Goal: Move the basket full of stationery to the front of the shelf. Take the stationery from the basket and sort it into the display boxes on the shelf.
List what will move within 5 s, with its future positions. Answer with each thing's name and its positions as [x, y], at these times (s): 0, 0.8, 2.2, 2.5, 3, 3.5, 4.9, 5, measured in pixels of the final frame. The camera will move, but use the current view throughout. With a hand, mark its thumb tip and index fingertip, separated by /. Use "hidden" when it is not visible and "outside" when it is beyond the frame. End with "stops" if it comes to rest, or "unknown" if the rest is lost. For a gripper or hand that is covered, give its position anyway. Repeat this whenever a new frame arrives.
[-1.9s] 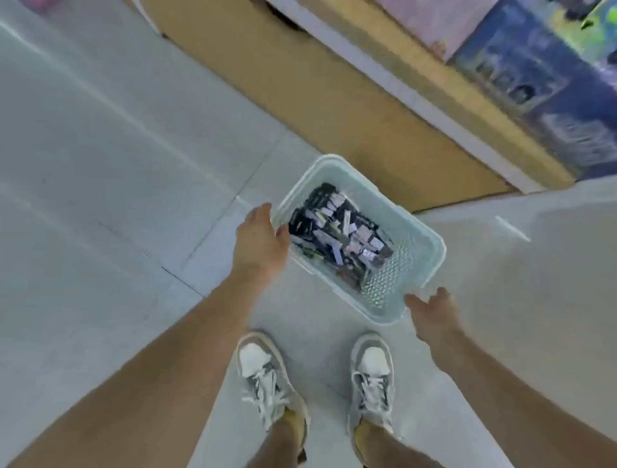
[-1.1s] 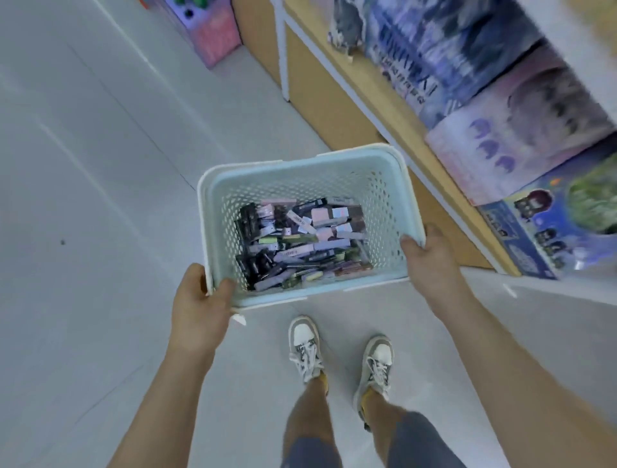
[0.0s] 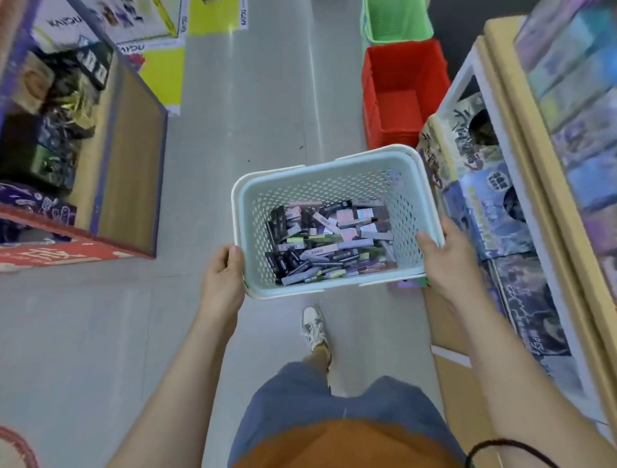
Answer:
light blue plastic basket of stationery: [335, 222] outside outside outside outside outside outside outside
left hand: [235, 245]/[249, 260] outside outside outside outside outside outside outside
right hand: [420, 229]/[422, 210] outside outside outside outside outside outside outside

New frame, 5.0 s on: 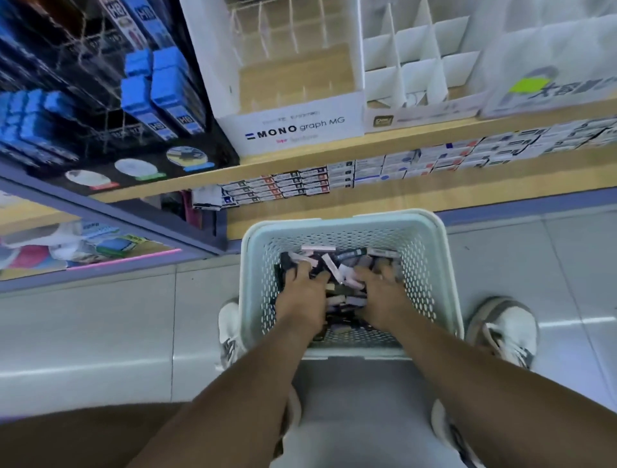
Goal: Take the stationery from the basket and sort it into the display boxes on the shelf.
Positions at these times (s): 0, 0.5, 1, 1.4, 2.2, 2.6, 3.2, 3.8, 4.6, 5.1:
green-capped lead case: hidden [316, 263] [329, 264] [328, 226] hidden outside outside outside outside outside
left hand: [314, 308]/[324, 274] [323, 262]/[318, 256] [342, 260]/[343, 249] [343, 221]/[354, 208] unknown
right hand: [357, 313]/[355, 269] [357, 274]/[358, 274] [347, 248]/[348, 260] [334, 241]/[322, 253] outside outside outside outside outside outside

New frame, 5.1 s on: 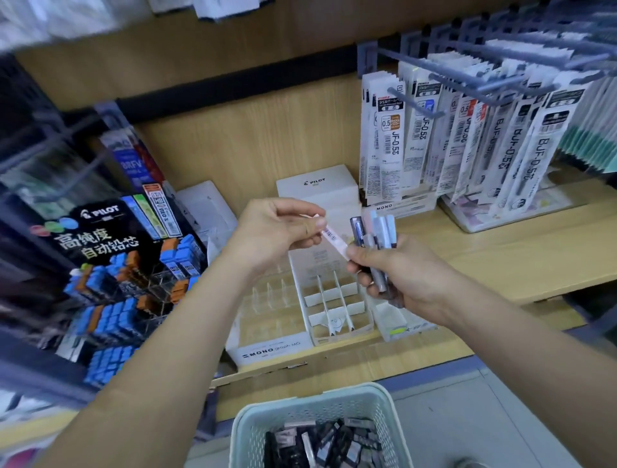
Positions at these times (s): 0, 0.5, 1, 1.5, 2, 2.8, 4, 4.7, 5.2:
slim pale pink lead case: [334, 239] [252, 227] [260, 227] [264, 234] [264, 227] [265, 242] stops
slim black lead case: [359, 236] [307, 234] [297, 226] [274, 208] [305, 213] [294, 228] [256, 229] [250, 239] [245, 248]
slim lavender lead case: hidden hidden hidden hidden hidden hidden [311, 251] [287, 246] [258, 226]
left hand: [323, 222]/[324, 214] [237, 214]/[235, 210] [244, 223]/[250, 212] [275, 237]/[274, 207] [265, 220]/[271, 207] [270, 196]/[278, 194] [260, 223]/[258, 215] [289, 218]/[292, 220] [264, 216]/[271, 208]
right hand: [342, 252]/[345, 257] [301, 249]/[305, 251] [293, 236]/[295, 239] [265, 222]/[280, 220] [304, 227]/[311, 224] [307, 243]/[306, 236] [302, 234]/[300, 239] [286, 231]/[285, 242] [282, 235]/[283, 236]

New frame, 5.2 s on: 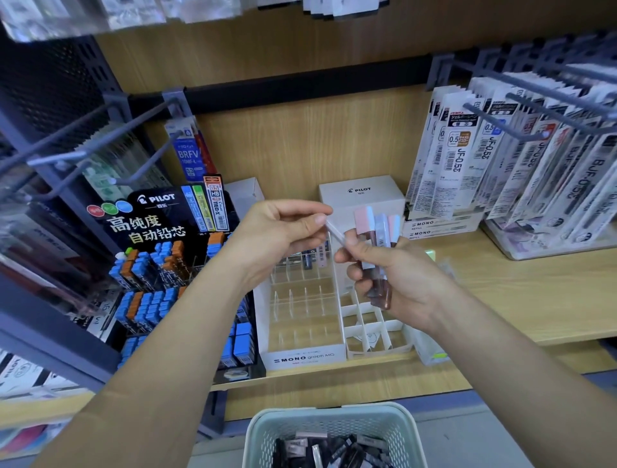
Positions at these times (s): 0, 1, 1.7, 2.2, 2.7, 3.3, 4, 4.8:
slim lavender lead case: [337, 234] [286, 238] [291, 260] [296, 258] stops
slim light blue lead case: hidden hidden hidden [353, 250] [342, 265] [331, 271] [338, 231] [326, 244]
pink-capped lead case: [368, 241] hidden hidden hidden [356, 239] [345, 251] [356, 221] [358, 214]
pink-capped lead case: [392, 239] hidden hidden hidden hidden hidden [376, 233] [378, 228]
left hand: [323, 221]/[331, 214] [289, 230]/[291, 221] [292, 234]/[291, 231] [292, 222]/[292, 221] [327, 229]/[328, 231] [325, 260]/[322, 257] [330, 244]/[331, 235] [331, 250]/[333, 219]
right hand: [340, 243]/[342, 244] [326, 269]/[341, 274] [325, 276]/[346, 277] [336, 247]/[327, 254] [327, 241]/[303, 263] [304, 287]/[314, 283] [326, 228]/[330, 236] [329, 217]/[334, 229]

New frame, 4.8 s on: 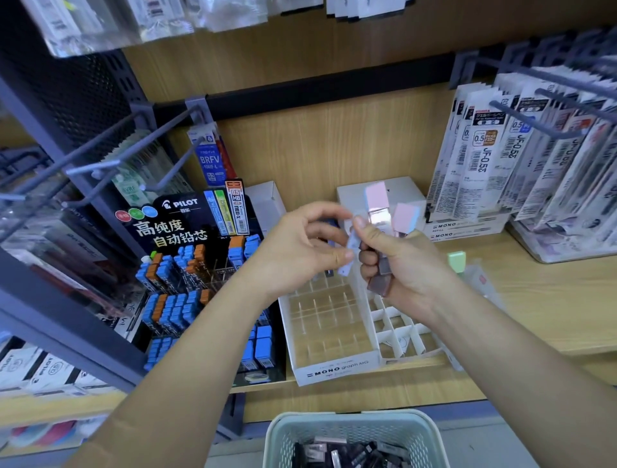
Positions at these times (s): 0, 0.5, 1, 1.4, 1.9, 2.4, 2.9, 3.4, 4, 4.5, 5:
green-capped lead case: [457, 262] [457, 262] [457, 262] [457, 262] [457, 262] [457, 262] [457, 262] [457, 262] [457, 262] [457, 262] [545, 262]
slim light blue lead case: [349, 248] [309, 245] [308, 255] [301, 268] [306, 265] stops
pink-capped lead case: [380, 217] [399, 231] [403, 235] [395, 242] [391, 245] [392, 252] [375, 260] [414, 244] [444, 243] [409, 266] [403, 281]
pink-capped lead case: [401, 232] [420, 233] [422, 237] [415, 240] [411, 242] [412, 233] [409, 260] [469, 263] [538, 279] [476, 257] [514, 231]
left hand: [352, 253]/[354, 222] [311, 236]/[310, 227] [307, 238]/[301, 227] [304, 240]/[302, 230] [328, 237]/[313, 236] [306, 233]/[311, 235] [350, 215]/[356, 219] [386, 223]/[390, 208] [420, 216]/[417, 230] [403, 242]/[397, 240] [406, 248]/[387, 257]
right hand: [350, 221]/[355, 232] [386, 209]/[371, 230] [384, 216]/[372, 235] [375, 226]/[365, 242] [372, 229]/[362, 245] [380, 238]/[360, 248] [365, 248]/[354, 257] [429, 252]/[405, 267] [519, 266]/[505, 268] [458, 267]/[466, 265] [478, 237]/[488, 231]

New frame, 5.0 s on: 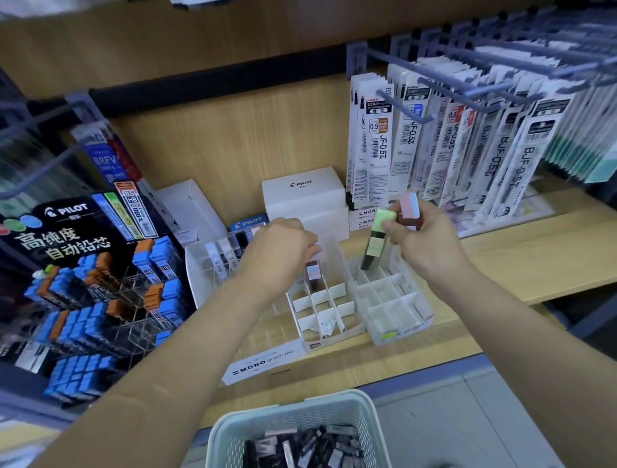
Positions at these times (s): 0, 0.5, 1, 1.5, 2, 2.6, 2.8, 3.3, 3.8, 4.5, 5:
green-capped lead case: [377, 239] [350, 245] [297, 253] [289, 272] [292, 284] stops
pink-capped lead case: [411, 212] [395, 208] [355, 222] [322, 277] [320, 246] [352, 232] [345, 244] [315, 254] [308, 258] [314, 259] [314, 259]
left hand: [320, 237]/[305, 247] [312, 243]/[305, 243] [295, 218]/[297, 215] [295, 248]/[294, 240] [293, 251]/[299, 246] [307, 240]/[301, 239] [300, 226]/[303, 227] [294, 235]/[308, 221] [307, 245]/[312, 239] [309, 236]/[311, 236] [246, 426]/[264, 433]
right hand: [384, 220]/[388, 214] [359, 218]/[363, 209] [325, 246]/[324, 241] [322, 295]/[322, 295] [308, 258]/[319, 261] [344, 226]/[345, 218] [336, 233]/[329, 230] [344, 236]/[335, 237] [341, 263]/[338, 252] [351, 251]/[351, 236] [312, 407]/[319, 417]

